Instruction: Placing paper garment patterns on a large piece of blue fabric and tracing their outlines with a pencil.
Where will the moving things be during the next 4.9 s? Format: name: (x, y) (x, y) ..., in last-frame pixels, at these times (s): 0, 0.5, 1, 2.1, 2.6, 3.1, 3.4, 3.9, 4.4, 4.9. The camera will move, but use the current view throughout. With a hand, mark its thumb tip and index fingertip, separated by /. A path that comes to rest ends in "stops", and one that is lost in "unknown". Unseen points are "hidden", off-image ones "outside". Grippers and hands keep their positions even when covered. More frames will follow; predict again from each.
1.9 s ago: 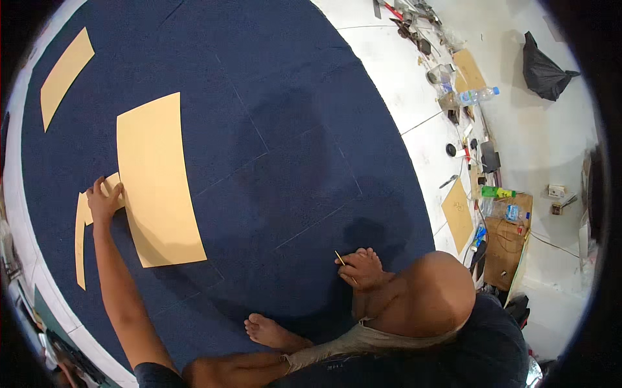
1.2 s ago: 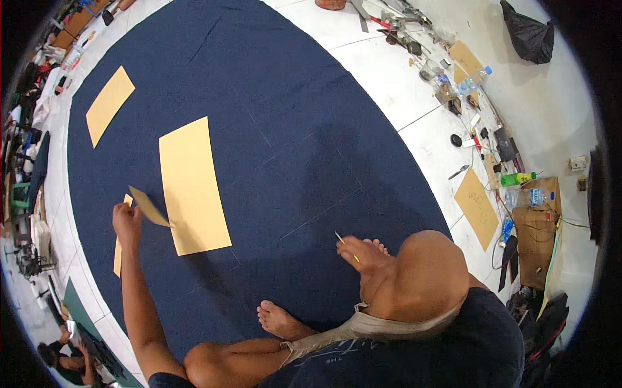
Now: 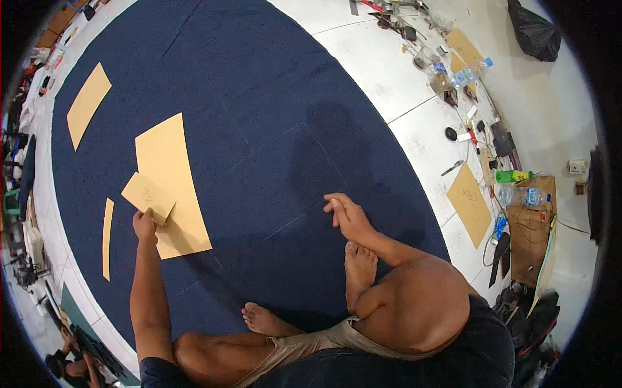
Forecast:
small rectangular tan paper pattern marked X2: (149, 198) (285, 181) (342, 145) (344, 146) (342, 147) (343, 147) (344, 147) (343, 147) (342, 148) (345, 154)
thin yellow pencil: hidden hidden hidden hidden hidden hidden hidden hidden (341, 116) (325, 113)
left hand: (151, 206)/(149, 206) (276, 214)/(275, 205) (214, 237)/(205, 225) (334, 164)/(320, 136) (337, 165)/(322, 134) (339, 165)/(321, 134) (338, 165)/(321, 134) (343, 172)/(322, 134) stops
right hand: (334, 200)/(327, 204) (308, 200)/(308, 193) (359, 156)/(365, 149) (360, 159)/(366, 151) (360, 161)/(366, 151) (361, 162)/(367, 151) (362, 162)/(368, 151) (362, 162)/(368, 151) (348, 109)/(346, 113) (321, 114)/(321, 114)

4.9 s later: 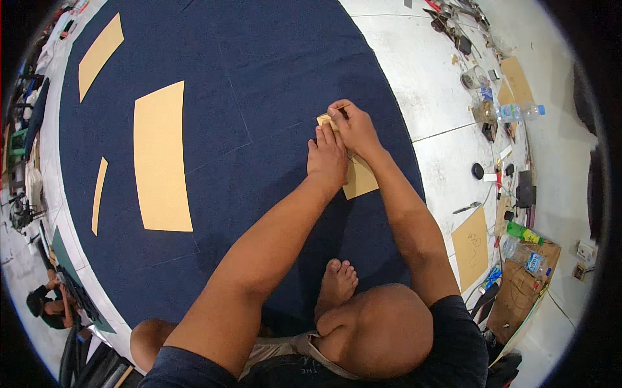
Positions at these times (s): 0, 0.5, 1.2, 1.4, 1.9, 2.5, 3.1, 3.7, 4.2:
thin yellow pencil: (338, 109) (350, 107) (359, 107) (367, 103) (362, 112) (375, 156) (387, 191) (366, 200) (393, 188)
right hand: (332, 109)/(333, 109) (350, 107)/(350, 106) (353, 107)/(353, 106) (362, 103)/(363, 102) (364, 117)/(364, 113) (378, 161)/(376, 155) (389, 194)/(389, 189) (364, 201)/(364, 199) (390, 189)/(390, 187)

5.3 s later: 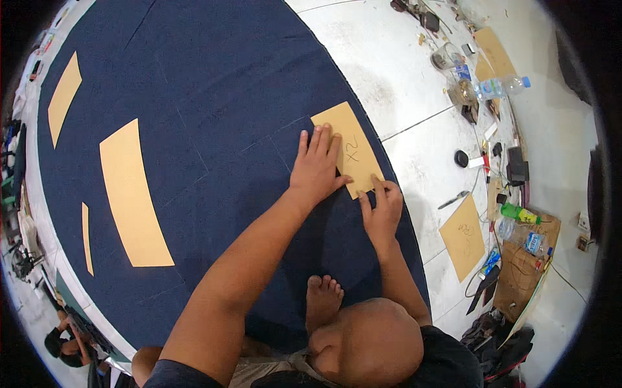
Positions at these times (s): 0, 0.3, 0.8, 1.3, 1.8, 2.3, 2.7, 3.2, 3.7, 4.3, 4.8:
left hand: (350, 178)/(336, 134) (347, 171)/(333, 129) (342, 167)/(325, 128) (342, 166)/(322, 129) (340, 165)/(322, 127) (339, 165)/(322, 127) (340, 167)/(323, 128) (341, 167)/(323, 126) (350, 165)/(339, 131) (346, 172)/(342, 127) (346, 169)/(340, 125)
right hand: (361, 194)/(373, 178) (363, 191)/(375, 175) (362, 190)/(371, 173) (365, 189)/(373, 173) (365, 189)/(373, 175) (363, 191)/(372, 175) (363, 193)/(372, 177) (364, 192)/(372, 175) (380, 174)/(385, 163) (326, 104)/(325, 102) (329, 105)/(328, 104)

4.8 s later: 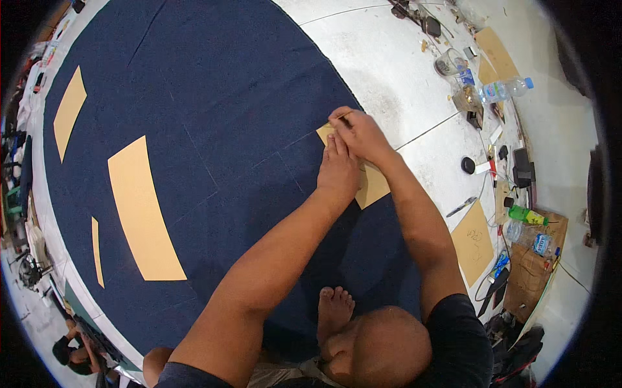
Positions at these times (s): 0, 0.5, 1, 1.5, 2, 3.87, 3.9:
thin yellow pencil: (339, 117) (364, 109) (368, 111) (382, 154) (397, 188) (375, 211) (384, 209)
right hand: (336, 120)/(334, 118) (358, 111)/(357, 110) (364, 112)/(362, 110) (381, 157)/(380, 150) (395, 191)/(395, 185) (378, 213)/(378, 209) (381, 212)/(381, 208)

